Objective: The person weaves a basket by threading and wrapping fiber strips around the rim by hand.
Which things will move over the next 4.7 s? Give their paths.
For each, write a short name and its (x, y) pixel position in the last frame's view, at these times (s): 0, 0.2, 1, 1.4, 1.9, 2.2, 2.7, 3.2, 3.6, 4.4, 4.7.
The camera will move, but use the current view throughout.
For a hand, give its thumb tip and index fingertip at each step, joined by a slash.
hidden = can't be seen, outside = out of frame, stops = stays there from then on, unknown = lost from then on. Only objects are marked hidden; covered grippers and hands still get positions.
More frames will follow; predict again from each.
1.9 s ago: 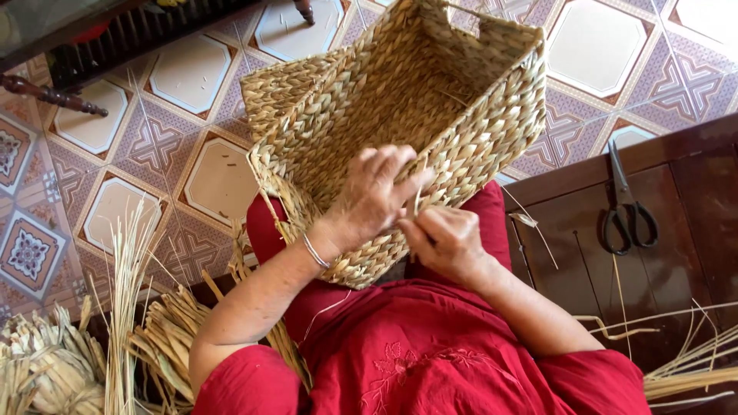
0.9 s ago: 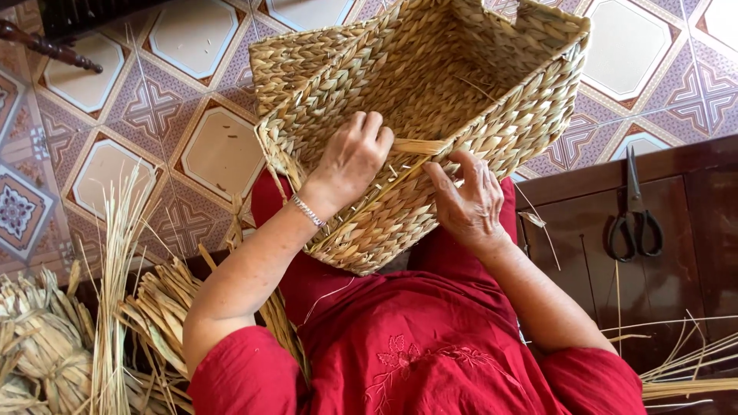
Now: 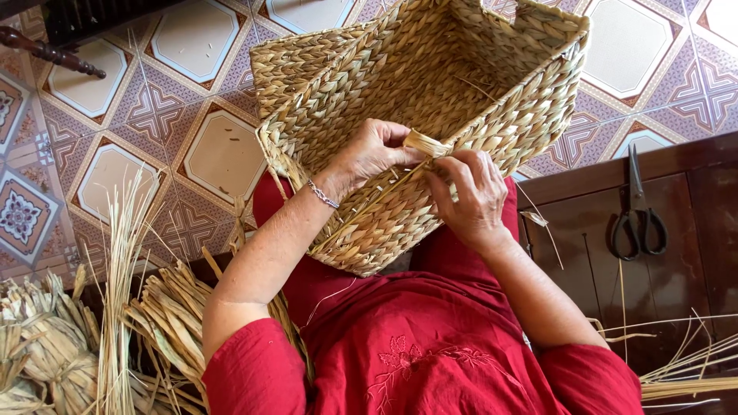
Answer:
short flat fiber strip: (424, 144) (425, 146) (436, 185) (437, 175) (405, 145) (416, 148) (420, 149) (419, 154) (429, 157) (425, 174) (427, 177)
left hand: (423, 156)/(428, 145) (424, 157)/(432, 131) (421, 171)/(424, 144) (419, 166)/(426, 160) (407, 143)/(403, 117) (403, 150)/(410, 132) (403, 146)/(413, 140) (416, 163)/(420, 149) (422, 165)/(432, 141) (416, 171)/(419, 150) (416, 185)/(429, 153)
right hand: (431, 173)/(440, 162) (429, 168)/(435, 167) (459, 185)/(452, 191) (433, 192)/(445, 207) (444, 171)/(446, 163) (440, 181)/(427, 161) (442, 184)/(427, 167) (425, 182)/(433, 170) (430, 184)/(437, 187) (422, 191)/(431, 202) (423, 192)/(436, 203)

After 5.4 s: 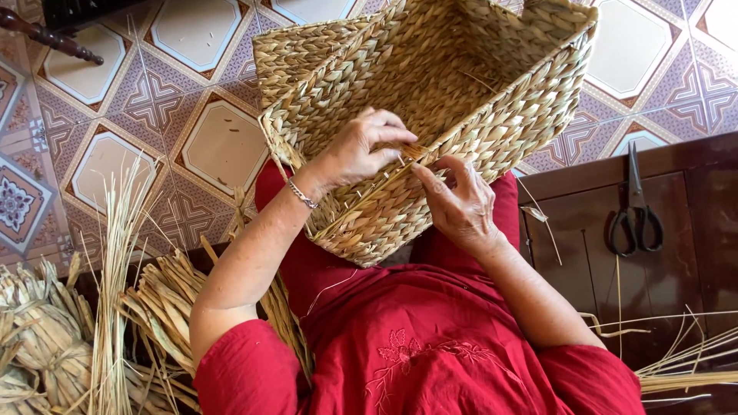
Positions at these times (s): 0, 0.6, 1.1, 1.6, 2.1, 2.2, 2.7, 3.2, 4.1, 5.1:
woven rectangular basket: (422, 118) (424, 122) (427, 123) (426, 117) (432, 111) (430, 109) (423, 107) (410, 96) (604, 95) (474, 73)
short flat fiber strip: (413, 151) (418, 158) (421, 161) (416, 174) (423, 178) (420, 181) (422, 177) hidden hidden hidden
long dried fiber strip: hidden hidden hidden hidden hidden hidden hidden hidden (329, 72) (376, 148)
left hand: (400, 154)/(414, 142) (405, 157)/(418, 151) (406, 164)/(417, 152) (418, 164)/(419, 154) (428, 165)/(417, 166) (426, 157)/(417, 161) (425, 157)/(412, 164) (445, 154)/(440, 155) (334, 94)/(337, 95) (355, 185)/(360, 179)
right hand: (429, 183)/(416, 166) (431, 183)/(418, 171) (420, 184)/(428, 169) (419, 186)/(424, 186) (424, 188)/(427, 189) (423, 190)/(426, 190) (482, 181)/(525, 146) (488, 146)/(512, 117) (711, 193)/(701, 191) (525, 117)/(517, 105)

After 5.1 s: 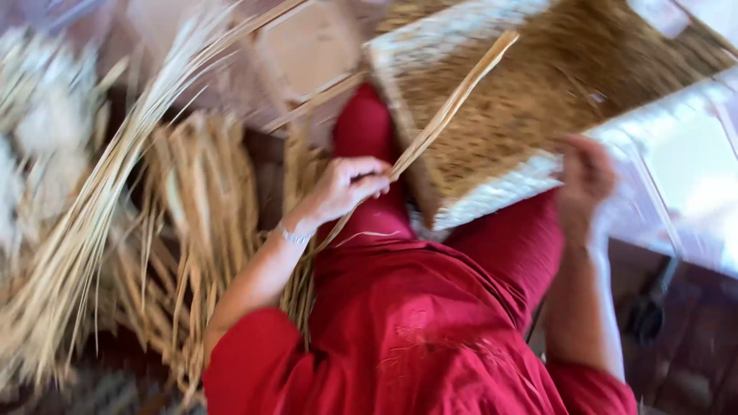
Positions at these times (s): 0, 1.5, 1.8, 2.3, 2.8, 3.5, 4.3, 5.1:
woven rectangular basket: (536, 98) (482, 102) stops
black scissors: (652, 302) (652, 302) (652, 302) (652, 302) (652, 302) (729, 237) (724, 250) (605, 243)
long dried fiber strip: (415, 150) (362, 148) (351, 144) (351, 215) (374, 140) (442, 129) (437, 150) (334, 138)
left hand: (386, 181)/(391, 177) (408, 202)/(402, 192) (280, 125)/(300, 101) (327, 125)/(349, 126) (370, 138)/(383, 132) (432, 136)/(434, 128) (434, 148)/(436, 150) (316, 81)/(323, 83)
right hand: (569, 152)/(565, 138) (519, 136)/(516, 131) (521, 167)/(521, 164) (498, 214)/(487, 205) (569, 201)/(573, 197) (637, 253)/(654, 245) (521, 239)/(519, 189) (574, 242)/(605, 239)

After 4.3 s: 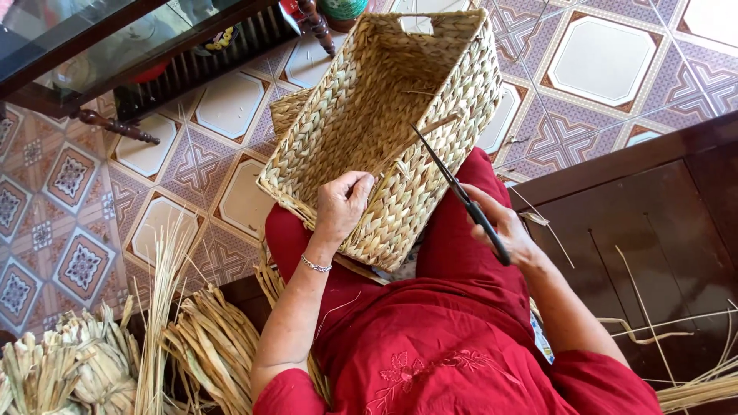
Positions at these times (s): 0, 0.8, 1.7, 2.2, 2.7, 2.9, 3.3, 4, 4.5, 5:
black scissors: (468, 204) (564, 207) (518, 230) stops
long dried fiber strip: (375, 179) (275, 201) (293, 246) (362, 246) (372, 232) (360, 235) (365, 231) (378, 248) (372, 235) (369, 228)
left hand: (371, 178)/(375, 178) (242, 162)/(250, 161) (200, 241)/(208, 237) (218, 246)/(170, 242) (367, 239)/(358, 230) (356, 237)/(346, 234) (362, 244)/(355, 232) (368, 247)/(362, 244) (370, 243)/(359, 232) (363, 238)/(353, 229)
right hand: (472, 231)/(463, 186) (554, 214)/(581, 201) (419, 216)/(393, 221) (390, 216)/(376, 197) (373, 247)/(371, 243) (377, 241)/(372, 226) (380, 233)/(376, 225) (390, 231)/(387, 232) (393, 226)/(387, 228) (381, 230)/(376, 225)

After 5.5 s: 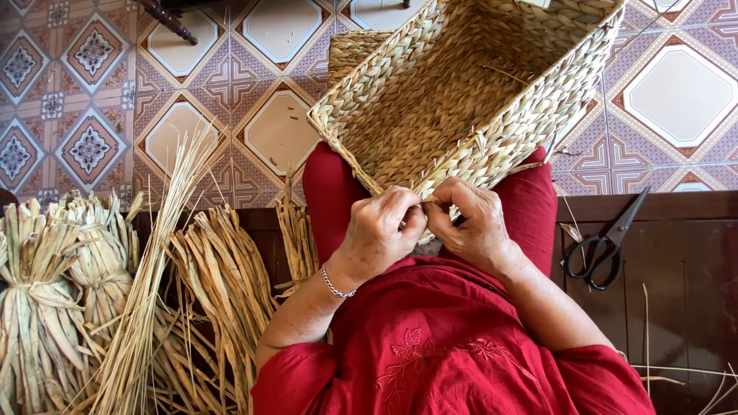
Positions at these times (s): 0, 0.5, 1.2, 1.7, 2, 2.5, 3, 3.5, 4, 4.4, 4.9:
woven rectangular basket: (465, 98) (465, 98) (465, 98) (465, 98) (465, 98) (465, 98) (465, 98) (465, 98) (465, 98) (465, 98) (502, 81)
long dried fiber strip: (423, 202) (413, 243) (432, 189) (420, 243) (441, 223) (488, 185) (581, 167) (616, 216) (591, 234) (599, 239) (563, 246)
long dried fiber strip: hidden hidden hidden hidden hidden hidden hidden (632, 197) (652, 197) stops
left hand: (418, 206)/(416, 203) (414, 199)/(416, 196) (416, 204)/(426, 169) (441, 221)/(452, 209) (444, 228)/(456, 221) (434, 240)/(447, 235) (419, 257)/(428, 257) (410, 199)/(407, 194) (412, 151)/(409, 148) (416, 152)/(414, 147) (455, 140)/(474, 128)
right hand: (434, 203)/(439, 203) (435, 203)/(432, 204) (486, 166)/(468, 164) (459, 161)/(445, 177) (505, 118)/(488, 146) (630, 47)/(604, 66) outside/(731, 108) outside (625, 227)/(627, 224) (515, 209)/(519, 205) (506, 166)/(507, 167)

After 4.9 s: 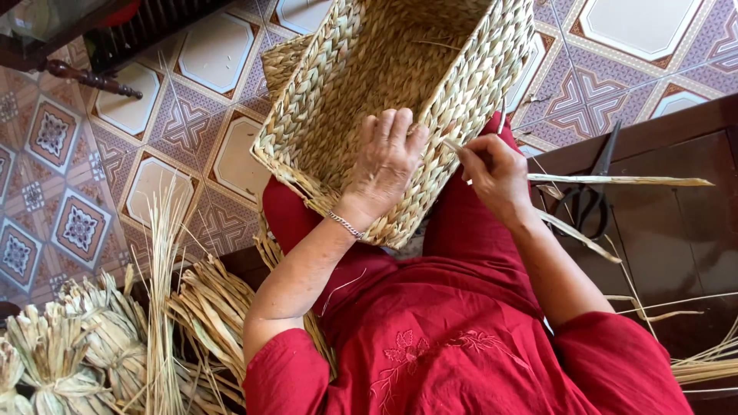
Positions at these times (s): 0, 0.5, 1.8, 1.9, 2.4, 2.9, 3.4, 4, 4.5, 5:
woven rectangular basket: (394, 104) (405, 93) (382, 94) (383, 96) (373, 104) (369, 101) (370, 105) (368, 101) (366, 101) (355, 107)
long dried fiber strip: (542, 216) (521, 208) (508, 209) (507, 209) (504, 214) (456, 174) (439, 162) (431, 173) (408, 194) (318, 122)
left hand: (403, 142)/(416, 126) (404, 135)/(403, 131) (406, 140)/(411, 132) (406, 137)/(412, 131) (404, 140)/(410, 136) (391, 132)/(393, 137) (407, 153)/(402, 138) (407, 151)/(399, 154) (406, 149)/(399, 155) (316, 106)/(336, 121)
right hand: (462, 152)/(464, 152) (436, 151)/(439, 154) (425, 145)/(432, 155) (428, 141)/(431, 151) (419, 144)/(424, 155) (424, 147)/(424, 156) (417, 152)/(422, 156) (432, 182)/(445, 185) (418, 174)/(418, 179) (409, 158)/(416, 155)

